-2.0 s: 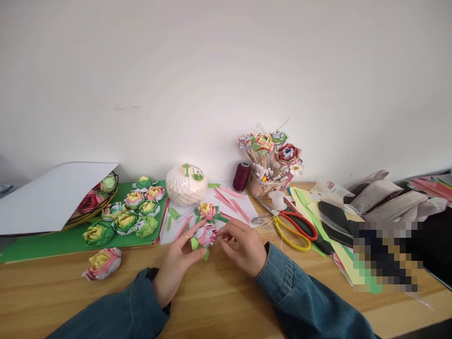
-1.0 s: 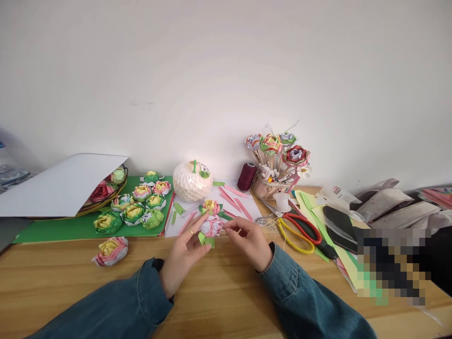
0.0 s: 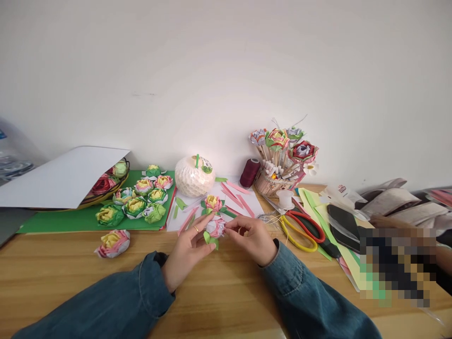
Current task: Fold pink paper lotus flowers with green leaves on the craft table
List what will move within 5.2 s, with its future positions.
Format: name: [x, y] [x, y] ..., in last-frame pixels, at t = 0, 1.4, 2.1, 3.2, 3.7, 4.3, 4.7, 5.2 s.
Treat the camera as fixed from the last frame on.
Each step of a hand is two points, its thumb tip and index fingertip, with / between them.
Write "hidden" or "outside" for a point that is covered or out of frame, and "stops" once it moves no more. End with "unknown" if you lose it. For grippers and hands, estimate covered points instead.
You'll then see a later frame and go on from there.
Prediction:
left hand: [217, 242]/[216, 213] [221, 247]/[220, 220] [219, 243]/[218, 220] [218, 243]/[216, 218] [218, 241]/[217, 216] [220, 246]/[219, 219] stops
right hand: [227, 229]/[224, 232] [225, 232]/[223, 234] [230, 235]/[222, 233] [231, 233]/[223, 233] [229, 227]/[224, 230] [226, 235]/[227, 238] [224, 238]/[228, 239] [224, 232]/[224, 234]

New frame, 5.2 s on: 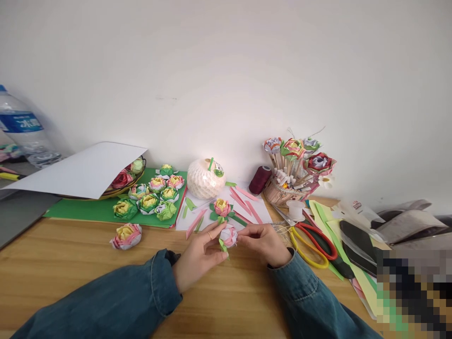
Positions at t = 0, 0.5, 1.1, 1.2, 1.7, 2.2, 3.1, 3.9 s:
left hand: [229, 253]/[229, 223] [230, 256]/[230, 225] [225, 241]/[222, 217] [226, 243]/[224, 218] [227, 247]/[226, 220] [228, 249]/[226, 220] [226, 240]/[225, 220] [214, 222]/[226, 232]
right hand: [234, 237]/[233, 239] [232, 241]/[237, 244] [240, 230]/[234, 231] [237, 230]/[233, 233] [239, 234]/[235, 239] [240, 234]/[236, 238] [238, 229]/[235, 235] [237, 236]/[235, 238]

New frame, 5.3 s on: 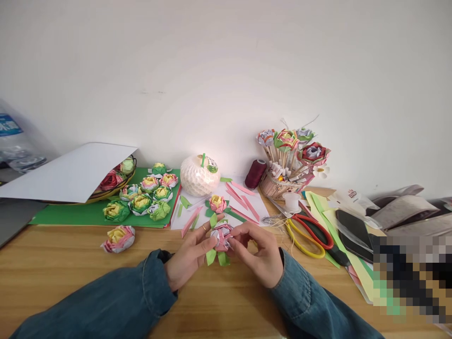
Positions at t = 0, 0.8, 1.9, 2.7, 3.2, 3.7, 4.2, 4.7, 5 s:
left hand: [218, 234]/[223, 216] [220, 243]/[219, 211] [223, 246]/[220, 214] [223, 242]/[217, 214] [223, 241]/[216, 214] [221, 236]/[216, 212] [217, 230]/[219, 214] [216, 228]/[220, 217] [216, 235]/[220, 213]

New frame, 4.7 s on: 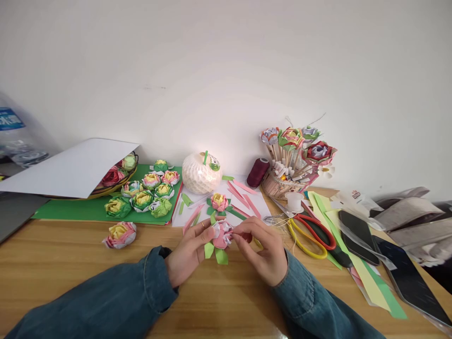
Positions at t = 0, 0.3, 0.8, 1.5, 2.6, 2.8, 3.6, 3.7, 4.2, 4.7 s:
left hand: [218, 226]/[222, 215] [218, 234]/[222, 211] [219, 241]/[224, 215] [222, 246]/[227, 218] [223, 237]/[222, 217] [225, 240]/[221, 220] [223, 235]/[221, 219] [221, 231]/[222, 219] [213, 229]/[229, 228] [214, 228]/[225, 219]
right hand: [236, 235]/[232, 235] [235, 240]/[232, 239] [230, 252]/[231, 250] [234, 255]/[231, 260] [236, 238]/[232, 243] [235, 235]/[233, 243] [235, 229]/[231, 244] [239, 229]/[231, 239] [242, 237]/[236, 234] [238, 249]/[233, 250]

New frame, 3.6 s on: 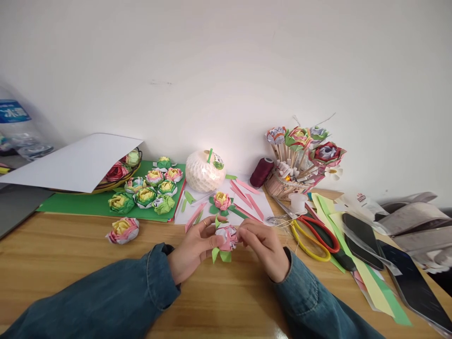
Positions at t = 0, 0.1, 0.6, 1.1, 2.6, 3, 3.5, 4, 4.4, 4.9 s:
pink and white paper lotus with green leaves: [226, 238] [225, 236] [224, 242] [224, 243] [224, 237] [223, 238] [222, 238] [213, 250] [208, 254] [210, 253]
left hand: [227, 234]/[225, 218] [225, 231]/[226, 218] [217, 228]/[233, 228] [217, 227]/[228, 218] [221, 225]/[231, 230] [219, 224]/[230, 227] [215, 220]/[228, 219] [202, 207]/[208, 211] [179, 229]/[181, 226] [194, 282]/[200, 274]
right hand: [239, 229]/[235, 244] [243, 229]/[235, 239] [247, 237]/[240, 234] [243, 250]/[237, 250] [238, 243]/[229, 239] [237, 236]/[232, 236] [220, 259]/[227, 217] [214, 264]/[220, 239] [236, 242]/[233, 244] [228, 256]/[221, 256]

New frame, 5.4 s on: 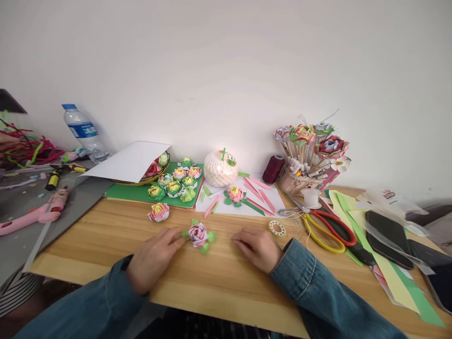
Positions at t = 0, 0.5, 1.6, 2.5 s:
pink and white paper lotus with green leaves: [198, 235] [182, 240] [123, 214] [123, 214]
left hand: [173, 242]/[185, 240] [180, 247]/[173, 220] [148, 239]/[153, 217] [213, 202]/[218, 201]
right hand: [237, 240]/[231, 244] [234, 241]/[231, 245] [233, 240]/[230, 245] [247, 208]/[250, 195]

